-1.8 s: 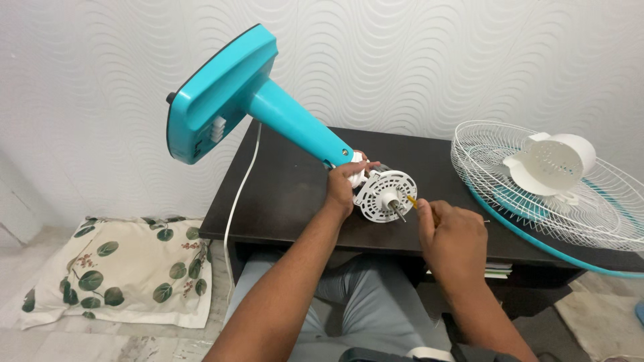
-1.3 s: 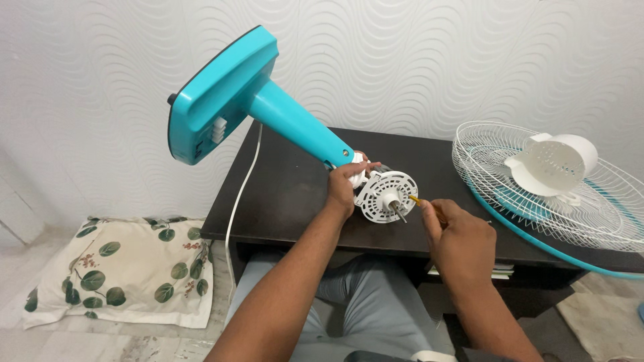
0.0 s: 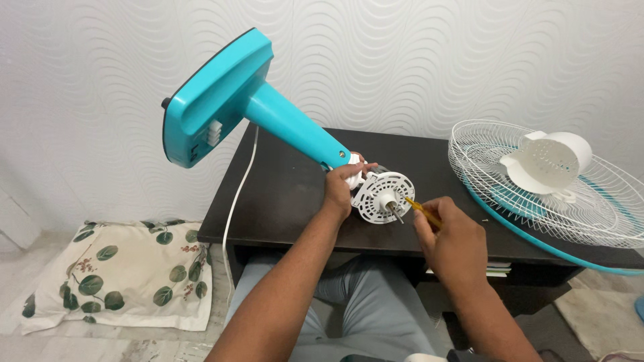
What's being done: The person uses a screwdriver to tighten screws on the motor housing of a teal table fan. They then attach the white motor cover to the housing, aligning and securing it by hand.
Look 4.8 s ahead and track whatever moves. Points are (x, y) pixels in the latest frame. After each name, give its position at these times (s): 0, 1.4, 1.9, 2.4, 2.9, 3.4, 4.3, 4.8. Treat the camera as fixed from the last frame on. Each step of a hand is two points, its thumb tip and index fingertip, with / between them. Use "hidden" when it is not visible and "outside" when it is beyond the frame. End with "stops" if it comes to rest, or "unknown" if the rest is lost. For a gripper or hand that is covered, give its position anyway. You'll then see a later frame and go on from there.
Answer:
right hand: (416, 211)/(428, 208) (418, 210)/(419, 211) (416, 210)/(414, 210) (411, 219)/(418, 212) (420, 212)/(412, 213) (417, 223)/(419, 206) (413, 212)/(414, 200) (416, 206)/(400, 206)

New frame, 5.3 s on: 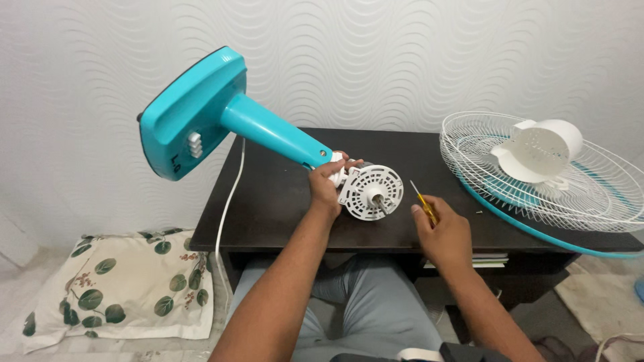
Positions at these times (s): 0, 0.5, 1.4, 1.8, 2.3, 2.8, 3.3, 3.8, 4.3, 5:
teal table fan body: (251, 121) (248, 116) (244, 127) (249, 136) (249, 138) (249, 136) (251, 139) (249, 143) stops
yellow-handled screwdriver: (425, 205) (429, 206) (430, 208) (429, 208) (431, 209) (431, 209) (430, 208) (424, 211) (397, 195) (392, 194)
right hand: (417, 209)/(424, 201) (424, 209)/(430, 206) (427, 212)/(433, 214) (427, 213)/(432, 216) (427, 213)/(432, 216) (427, 214)/(432, 216) (423, 208)/(433, 216) (421, 212)/(424, 204) (404, 202)/(402, 193) (396, 198)/(396, 190)

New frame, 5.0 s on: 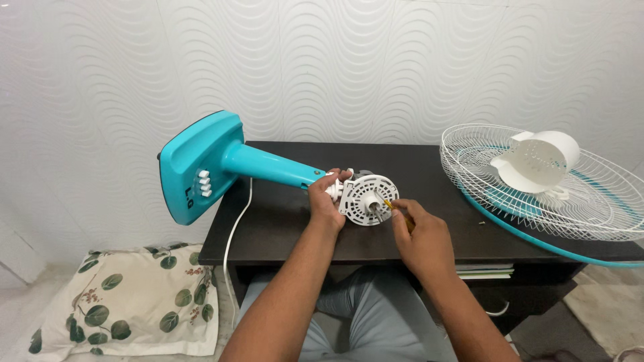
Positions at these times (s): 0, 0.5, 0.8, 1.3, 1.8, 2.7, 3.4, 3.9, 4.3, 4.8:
teal table fan body: (253, 163) (251, 162) (253, 138) (254, 133) (252, 129) (252, 130) (251, 130) (253, 132) stops
yellow-handled screwdriver: (392, 207) (385, 205) (391, 209) (393, 214) (394, 213) (394, 217) (394, 211) (443, 225) (468, 224) (466, 223)
left hand: (334, 174)/(337, 169) (334, 175)/(336, 172) (344, 177)/(344, 168) (346, 186)/(349, 172) stops
right hand: (396, 211)/(396, 204) (389, 224)/(392, 210) (397, 225)/(400, 215) (397, 227)/(402, 218) (397, 219)/(398, 221) (395, 228)/(399, 224) (399, 214)/(399, 215) (440, 226)/(447, 228) (475, 227)/(474, 219) (476, 228)/(473, 221)

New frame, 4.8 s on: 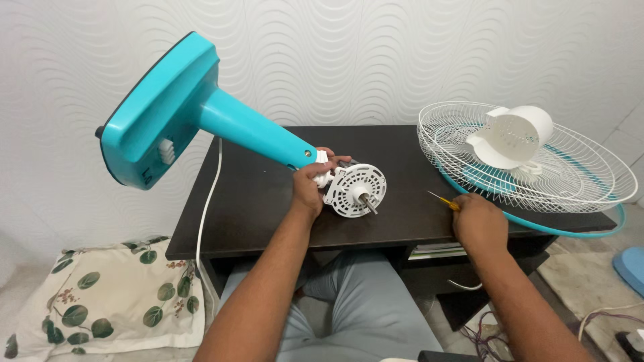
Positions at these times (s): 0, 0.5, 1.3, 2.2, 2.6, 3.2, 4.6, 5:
teal table fan body: (229, 119) (230, 121) (226, 124) (216, 148) (215, 150) (216, 149) (219, 130) (219, 130)
yellow-handled screwdriver: (450, 203) (424, 219) (395, 199) (394, 206) (351, 172) (356, 188) (355, 202) (352, 200)
left hand: (327, 167)/(331, 154) (324, 166)/(328, 154) (321, 163)/(325, 154) (305, 155)/(311, 152) (306, 153)/(311, 151) (308, 154)/(314, 152) (318, 153)/(330, 154) (318, 154)/(328, 156)
right hand: (459, 209)/(456, 201) (434, 227)/(433, 218) (384, 204)/(391, 209) (380, 210)/(384, 202) (346, 178)/(348, 164) (335, 184)/(337, 173) (340, 187)/(345, 175) (340, 187)/(343, 180)

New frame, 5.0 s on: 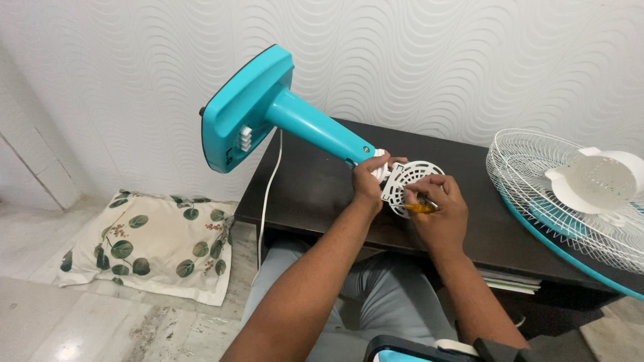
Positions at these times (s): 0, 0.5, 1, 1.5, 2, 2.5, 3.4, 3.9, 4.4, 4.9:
yellow-handled screwdriver: (415, 208) (413, 209) (418, 212) (415, 209) (413, 212) (415, 212) (457, 198) (441, 213) stops
right hand: (405, 192)/(410, 186) (405, 192)/(413, 187) (407, 193)/(413, 183) (405, 192)/(415, 189) (403, 195)/(415, 187) (409, 196)/(413, 188) (450, 217)/(451, 204) (438, 215)/(446, 206) stops

